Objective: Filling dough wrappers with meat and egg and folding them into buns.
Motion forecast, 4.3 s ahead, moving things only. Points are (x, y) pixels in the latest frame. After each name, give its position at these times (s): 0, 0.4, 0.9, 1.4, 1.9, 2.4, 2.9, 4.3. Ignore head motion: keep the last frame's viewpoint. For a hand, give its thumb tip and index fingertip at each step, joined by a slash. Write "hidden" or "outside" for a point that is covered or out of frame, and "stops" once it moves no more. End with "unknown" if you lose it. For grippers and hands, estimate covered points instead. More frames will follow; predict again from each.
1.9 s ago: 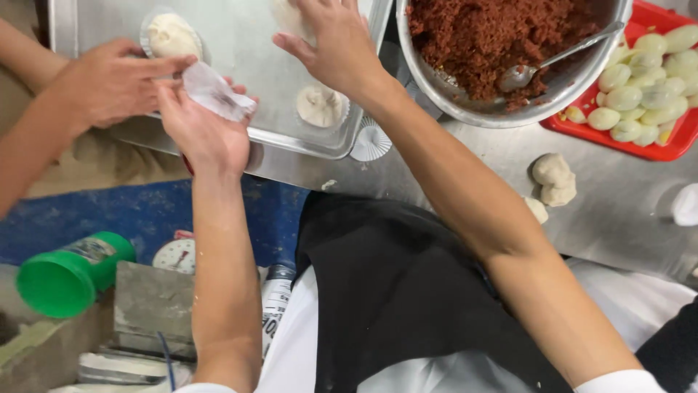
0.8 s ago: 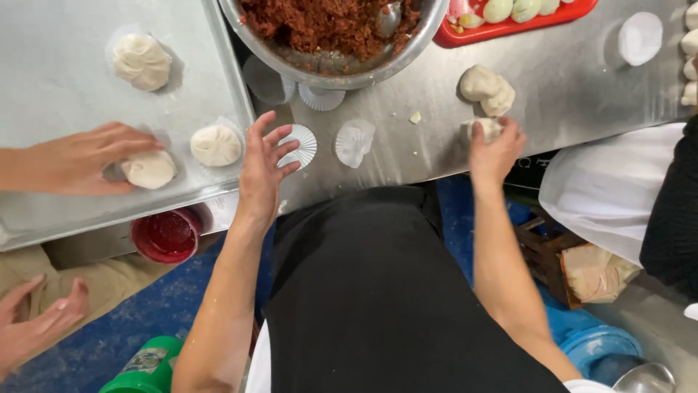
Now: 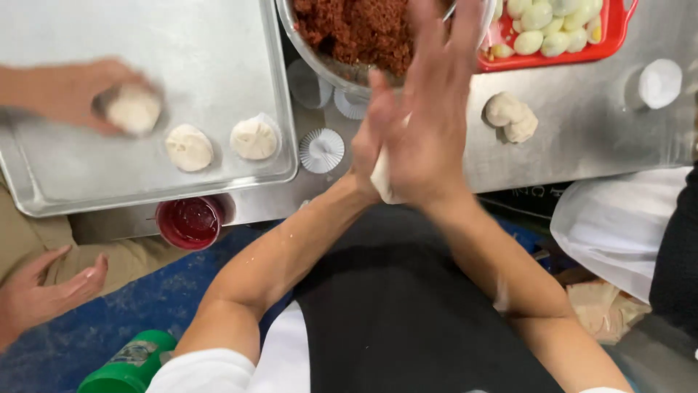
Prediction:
white bun dough: (385, 172) (385, 145) (366, 187) (344, 138) (360, 151) (365, 163) (369, 133) (330, 123)
metal spoon: (428, 23) (428, 23) (428, 23) (428, 23) (428, 23) (452, 36) (413, 63) (424, 78)
left hand: (379, 91)/(440, 64) (373, 55)/(421, 26) (373, 203)/(382, 187) (344, 141)/(347, 127) (356, 144)/(365, 143) (367, 161)/(370, 155) (364, 124)/(373, 119) (331, 122)/(332, 102)
right hand: (382, 93)/(445, 30) (422, 112)/(484, 29) (474, 121)/(455, 121) (436, 138)/(441, 131) (471, 39)/(470, 36) (469, 30)/(468, 30) (438, 68)/(429, 66) (449, 80)/(436, 76)

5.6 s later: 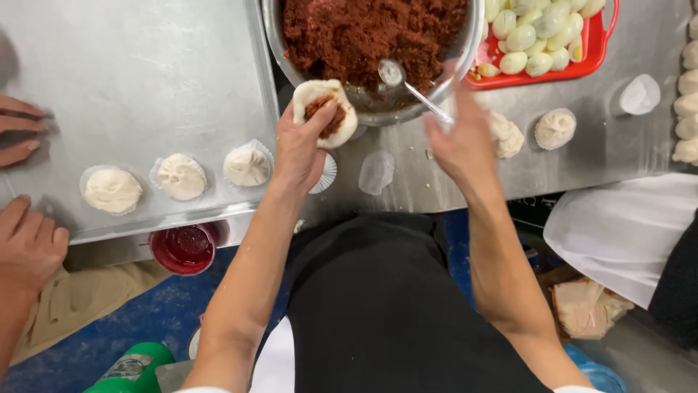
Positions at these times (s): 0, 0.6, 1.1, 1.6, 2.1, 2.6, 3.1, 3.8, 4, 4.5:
white bun dough: (325, 112) (319, 136) (342, 137) (335, 140) (386, 142) (382, 157) (363, 152) (371, 150) (371, 151) (383, 154)
metal spoon: (416, 94) (423, 72) stops
boiled egg wedge: (487, 70) (487, 70) (487, 70) (485, 64) (429, 128) (391, 159) (367, 154) (372, 151) (375, 154) (389, 160)
small egg white scrap: (429, 154) (429, 154) (429, 154) (429, 154) (429, 154) (429, 154) (429, 154) (380, 142) (377, 137) (390, 145)
left hand: (329, 106)/(326, 91) (298, 118)/(318, 111) (328, 122)/(345, 112) (322, 131)/(338, 118) (380, 137)/(395, 122) (388, 160)/(395, 136) (361, 157)/(368, 130) (376, 157)/(380, 128) (372, 156)/(376, 124) (391, 163)/(390, 128)
right hand: (445, 116)/(447, 96) (401, 134)/(396, 135) (501, 89)/(501, 82) (490, 74)/(494, 63) (453, 136)/(454, 129) (414, 164)/(409, 149) (444, 143)/(445, 130) (387, 162)/(390, 150) (412, 165)/(418, 145) (411, 168)/(415, 156)

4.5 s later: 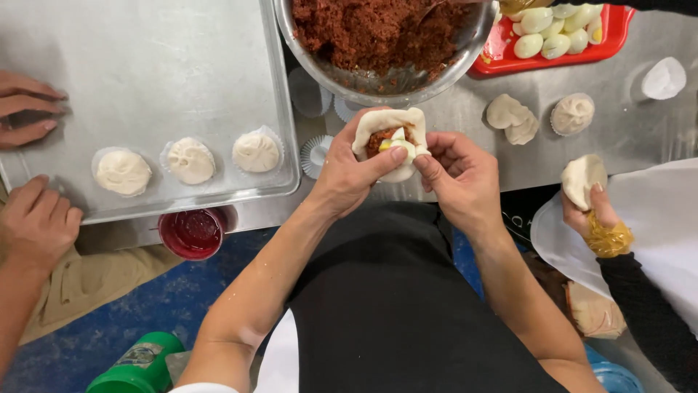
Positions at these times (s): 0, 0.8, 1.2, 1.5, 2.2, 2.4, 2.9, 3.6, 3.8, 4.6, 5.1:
white bun dough: (390, 143) (398, 166) (400, 155) (385, 130) (400, 122) (405, 127) (380, 142) (383, 158) (376, 145) (377, 150) (352, 134)
left hand: (400, 151)/(398, 116) (405, 171)/(423, 148) (396, 162)/(410, 115) (375, 129)/(380, 100) (370, 123)/(388, 103) (377, 129)/(397, 115) (347, 149)/(386, 118) (358, 127)/(399, 147) (319, 100)/(384, 116) (350, 110)/(396, 137) (312, 106)/(356, 101)
right hand: (419, 157)/(423, 145) (420, 171)/(423, 153) (407, 170)/(411, 152) (400, 149)/(412, 131) (404, 142)/(422, 120) (402, 144)/(418, 126) (406, 157)/(406, 136) (401, 171)/(408, 149) (401, 156)/(407, 141) (393, 155)/(398, 141) (373, 147)/(373, 123)

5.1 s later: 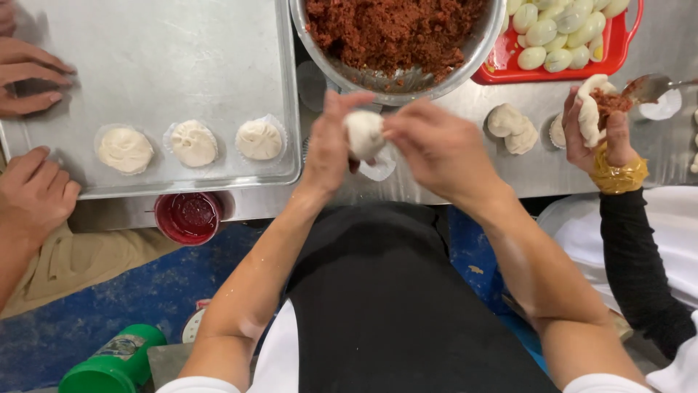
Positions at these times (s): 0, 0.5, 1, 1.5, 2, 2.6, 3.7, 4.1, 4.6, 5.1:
white paper liner: (378, 165) (378, 165) (214, 90) (235, 104) stops
white bun dough: (365, 133) (390, 162) (237, 87) stops
white bun dough: (520, 135) (520, 135) (520, 135) (520, 135) (520, 135) (515, 178) (491, 179) (479, 179) (462, 178) (411, 175)
pleated white bun: (558, 131) (558, 131) (558, 131) (558, 131) (558, 131) (558, 131) (228, 24) (228, 38) stops
left hand: (332, 99)/(373, 99) (323, 135)/(347, 136) (270, 166)/(309, 170) (290, 151)/(325, 159) (350, 147)/(379, 158) (391, 144)/(413, 159) (285, 170)/(313, 173) (323, 148)/(348, 157) (382, 123)/(408, 122) (379, 96)/(440, 67)
right hand: (388, 143)/(391, 120) (386, 173)/(390, 140) (235, 114)/(230, 57) (386, 169)/(386, 147) (547, 148)/(570, 139) (529, 187)/(533, 177) (245, 45)/outside (462, 179)/(471, 167) (474, 184)/(474, 171) (431, 102)/(475, 43)

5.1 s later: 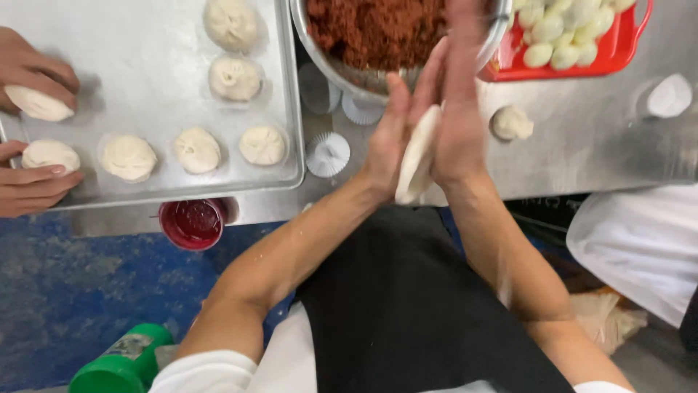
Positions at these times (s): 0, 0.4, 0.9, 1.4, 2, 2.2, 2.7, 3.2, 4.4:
metal spoon: (491, 19) (491, 19) (491, 19) (463, 41) (421, 78) (409, 86) (447, 75) (399, 96) (431, 80)
white bun dough: (418, 154) (379, 154) (375, 182) (359, 154) (376, 116) (379, 73) (356, 98) (359, 82) (362, 89)
left hand: (383, 79)/(442, 49) (357, 67)/(426, 56) (377, 197)/(370, 199) (356, 148)/(362, 147) (354, 101)/(378, 96) (344, 65)/(377, 52) (344, 87)/(357, 79) (344, 82)/(360, 71) (370, 84)/(365, 64)
right hand: (435, 82)/(477, 20) (409, 132)/(432, 61) (484, 33)/(510, 2) (484, 63)/(481, 57) (452, 99)/(438, 89) (439, 116)/(428, 93) (472, 90)/(461, 85) (423, 142)/(417, 117) (442, 132)/(438, 96)

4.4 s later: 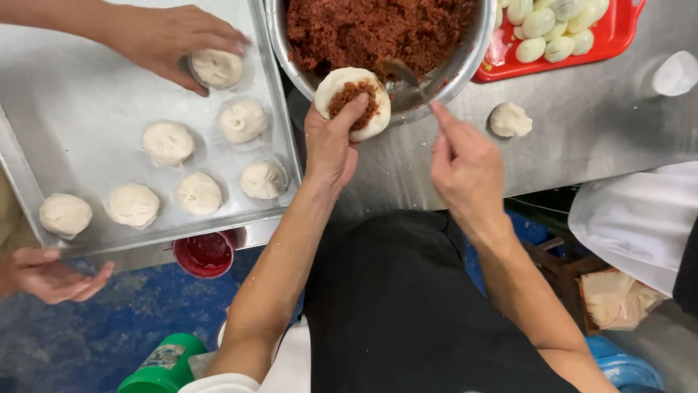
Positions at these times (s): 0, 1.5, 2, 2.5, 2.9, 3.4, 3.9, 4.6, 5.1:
white bun dough: (352, 104) (351, 126) (382, 164) (366, 163) (387, 167) (384, 160) (397, 160) (398, 168) (395, 152)
boiled egg piece: hidden (548, 51) (452, 151) (408, 162) (414, 165) (430, 168) (403, 165) (401, 173) (395, 157)
left hand: (360, 97)/(354, 76) (336, 130)/(345, 107) (387, 169)/(388, 144) (376, 169)/(373, 150) (395, 173)/(394, 153) (391, 161)/(392, 147) (401, 164)/(406, 147) (406, 179)/(411, 147) (395, 167)/(397, 127)
right hand: (438, 139)/(429, 104) outside (446, 155)/(453, 140) (400, 171)/(410, 150) (413, 169)/(416, 155) (430, 170)/(433, 152) (411, 184)/(414, 163) (426, 168)/(429, 152) (445, 170)/(444, 157)

